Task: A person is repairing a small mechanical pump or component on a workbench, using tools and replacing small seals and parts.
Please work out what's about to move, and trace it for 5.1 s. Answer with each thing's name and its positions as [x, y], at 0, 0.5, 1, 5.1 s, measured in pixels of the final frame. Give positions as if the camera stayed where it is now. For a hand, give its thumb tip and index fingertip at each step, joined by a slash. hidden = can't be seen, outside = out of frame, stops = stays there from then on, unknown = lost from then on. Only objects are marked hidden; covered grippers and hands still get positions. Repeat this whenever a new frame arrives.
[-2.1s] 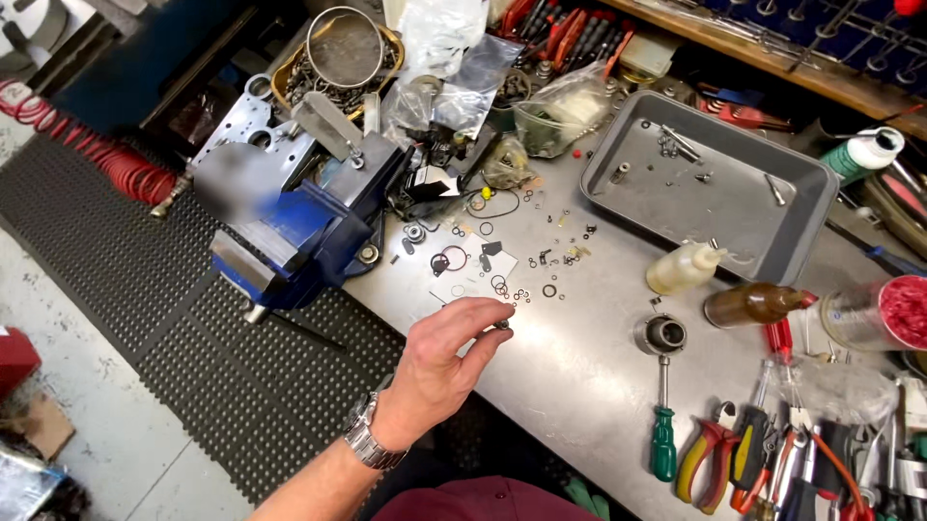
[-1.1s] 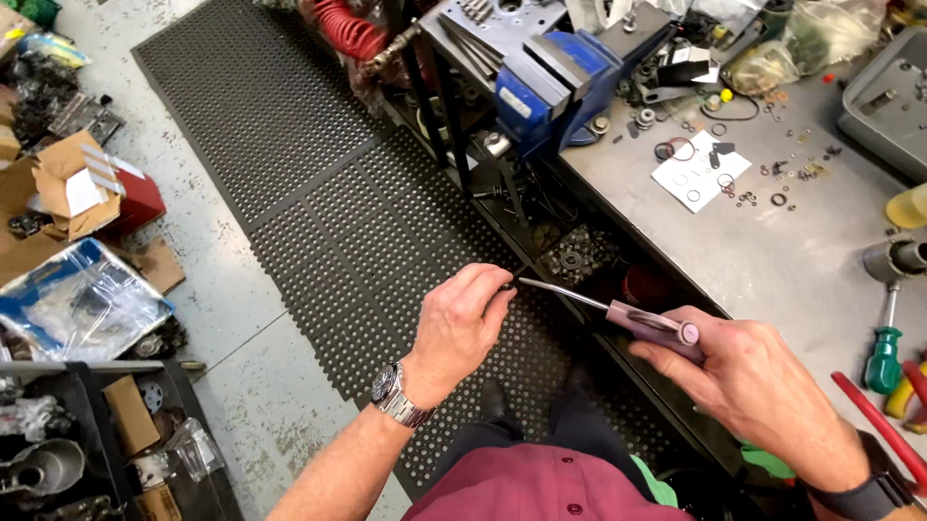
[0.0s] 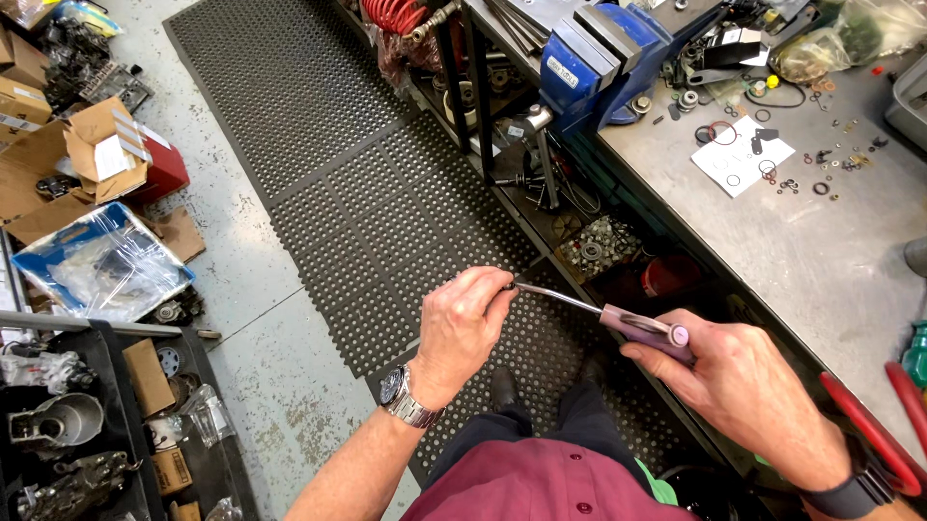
red coiled air hose: [878, 423] [870, 411] [857, 397] hidden
left hand: [512, 288]/[509, 279] [509, 286]/[508, 275] [508, 285]/[506, 276] [698, 250]/[692, 253]
right hand: [632, 357]/[643, 340] [624, 349]/[626, 325] [616, 345]/[633, 336] unknown

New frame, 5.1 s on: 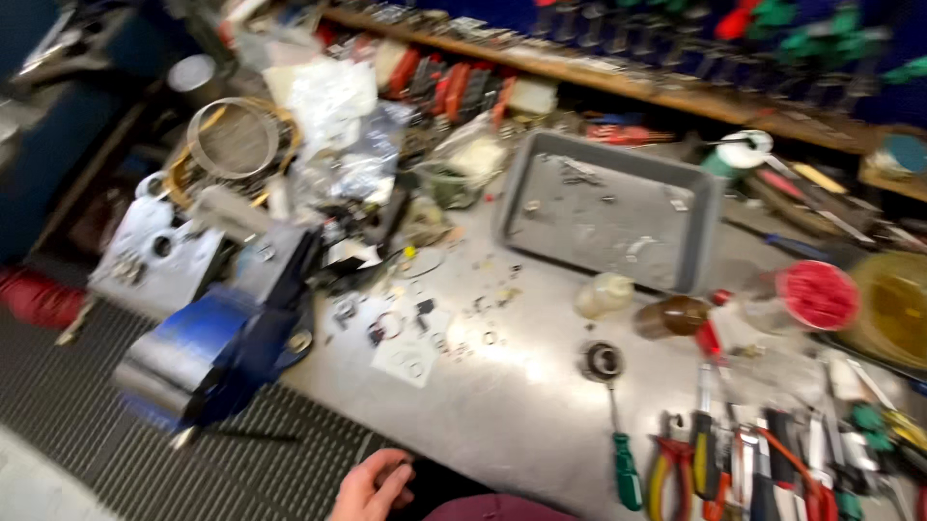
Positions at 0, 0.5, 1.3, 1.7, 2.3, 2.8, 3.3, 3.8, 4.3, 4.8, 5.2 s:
small dark metal valve fitting: hidden hidden [356, 392] [370, 395] [378, 389] [413, 378] [484, 385] [514, 357] [563, 365] [567, 394] [561, 399]
small black O-ring: hidden hidden hidden hidden [466, 318] hidden hidden hidden [598, 378] [581, 397] [573, 401]
left hand: [406, 469]/[410, 463] [362, 448]/[368, 441] [355, 403]/[363, 389] [371, 407]/[378, 391] [381, 402]/[385, 385] [417, 390]/[418, 374] [487, 394]/[484, 381] [515, 367]/[520, 351] [567, 381]/[575, 362] [572, 410]/[577, 391] [567, 415]/[574, 396]

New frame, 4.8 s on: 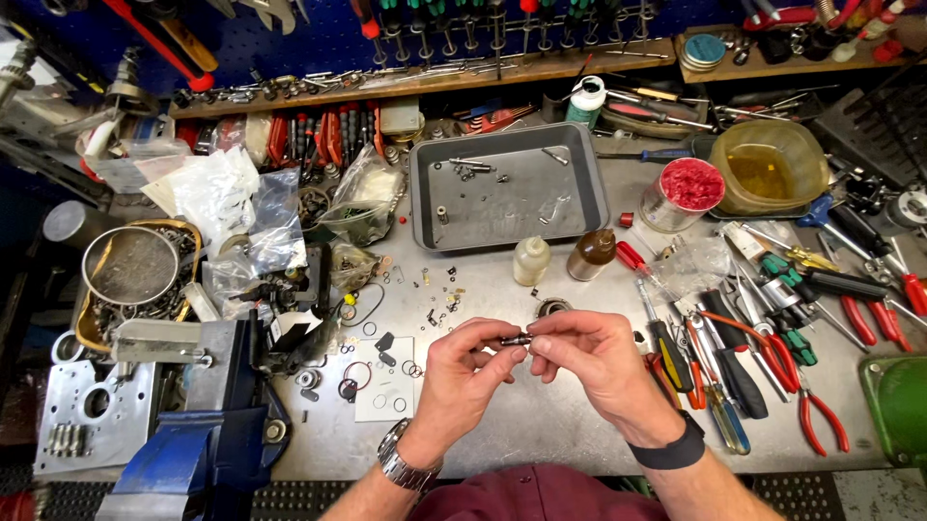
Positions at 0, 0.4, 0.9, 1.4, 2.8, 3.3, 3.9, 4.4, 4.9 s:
small dark metal valve fitting: [514, 340] [514, 347] [514, 337] [518, 345] [529, 353] [533, 352] [530, 344] [530, 331] [524, 339]
left hand: [523, 351]/[521, 334] [522, 358]/[523, 340] [522, 348]/[523, 330] [527, 352]/[529, 333] [534, 353]/[536, 335] [535, 354]/[538, 337] [519, 341]/[531, 334] [522, 331]/[535, 331] [516, 345]/[519, 331]

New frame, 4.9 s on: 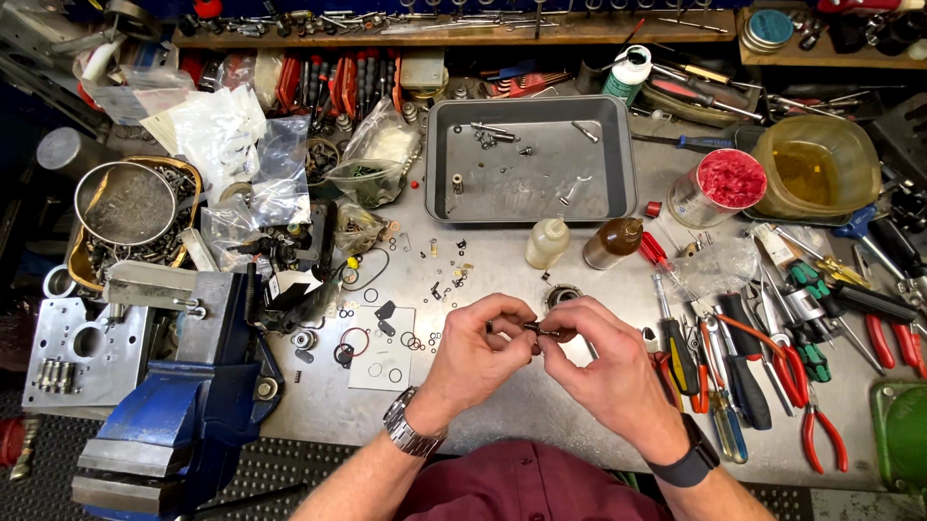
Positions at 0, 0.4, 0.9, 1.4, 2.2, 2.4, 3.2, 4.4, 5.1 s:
small dark metal valve fitting: [536, 329] [532, 358] [590, 397] [583, 407] [502, 350] stops
green cloth rag: hidden hidden [678, 503] [678, 503] [678, 503] outside outside hidden hidden
left hand: [530, 337]/[535, 323] [527, 369]/[531, 357] [585, 404]/[591, 388] [592, 436]/[596, 414] outside/[480, 512] outside/[518, 493] outside/[505, 515] [420, 502]/[432, 484] [386, 441]/[404, 422]
right hand: [546, 340]/[545, 329] [538, 368]/[536, 351] [590, 408]/[586, 394] [590, 417]/[586, 403] outside outside/[569, 514] outside [573, 426]/[577, 418] [489, 332]/[483, 325]

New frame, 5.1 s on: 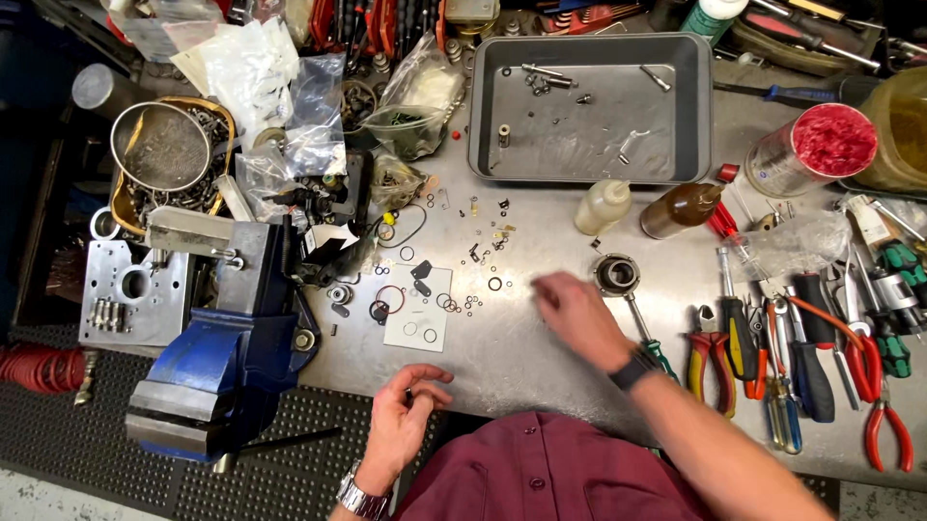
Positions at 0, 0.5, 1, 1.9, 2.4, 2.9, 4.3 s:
small red-handled cutting pliers: [885, 423] [885, 423] [885, 423] [885, 423] [885, 416] [910, 420] [626, 387]
tiny brass part: hidden [499, 239] [524, 287] [618, 329] [651, 319] [700, 324] [593, 350]
left hand: [425, 400]/[444, 383] [422, 388]/[440, 368] [514, 288]/[523, 276] [615, 328]/[617, 318] [648, 329]/[648, 323] [692, 334]/[691, 327] [589, 355]/[588, 354]
right hand: [535, 297]/[528, 288] [507, 238]/[505, 235] [539, 292]/[535, 284] [843, 404]/[850, 397] [870, 430]/[897, 423] [887, 430]/[914, 437] [611, 403]/[589, 389]

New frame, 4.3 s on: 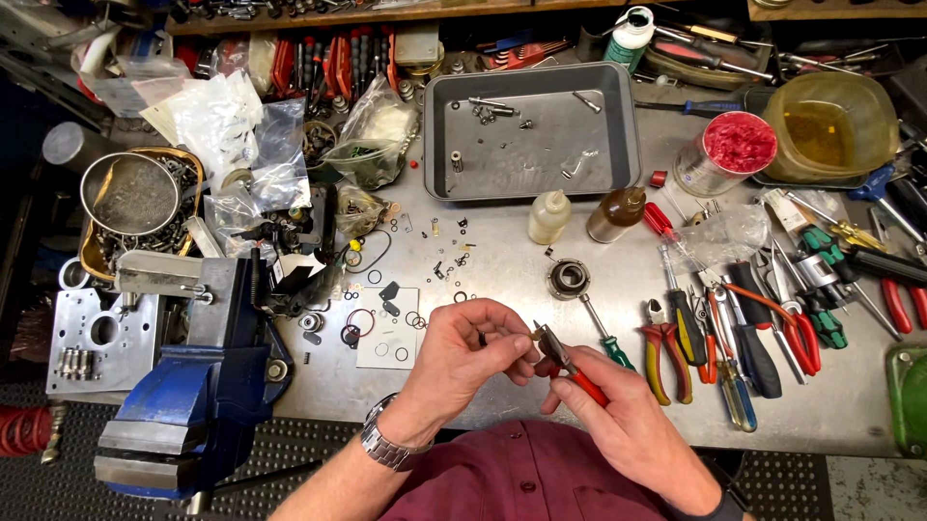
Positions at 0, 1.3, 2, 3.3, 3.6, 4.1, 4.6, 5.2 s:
small red-handled cutting pliers: [568, 368] [557, 364] [554, 361] [557, 384] [557, 401] [554, 409] [567, 389] [574, 396]
tiny brass part: [533, 336] [530, 339] [531, 342] [536, 365] [537, 366] [539, 368] [541, 371] [554, 380]
left hand: [530, 340]/[530, 340] [530, 342]/[527, 344] [531, 346]/[531, 343] [535, 375]/[528, 348] [537, 392]/[535, 368] [536, 398]/[532, 378] [549, 388]/[531, 375] [568, 386]/[552, 380]
right hand: [554, 383]/[536, 375] [529, 379]/[544, 389] [528, 372]/[542, 396] [528, 388]/[551, 425] [526, 409]/[550, 445] [525, 419]/[550, 459] [541, 400]/[554, 428] [552, 401]/[574, 418]

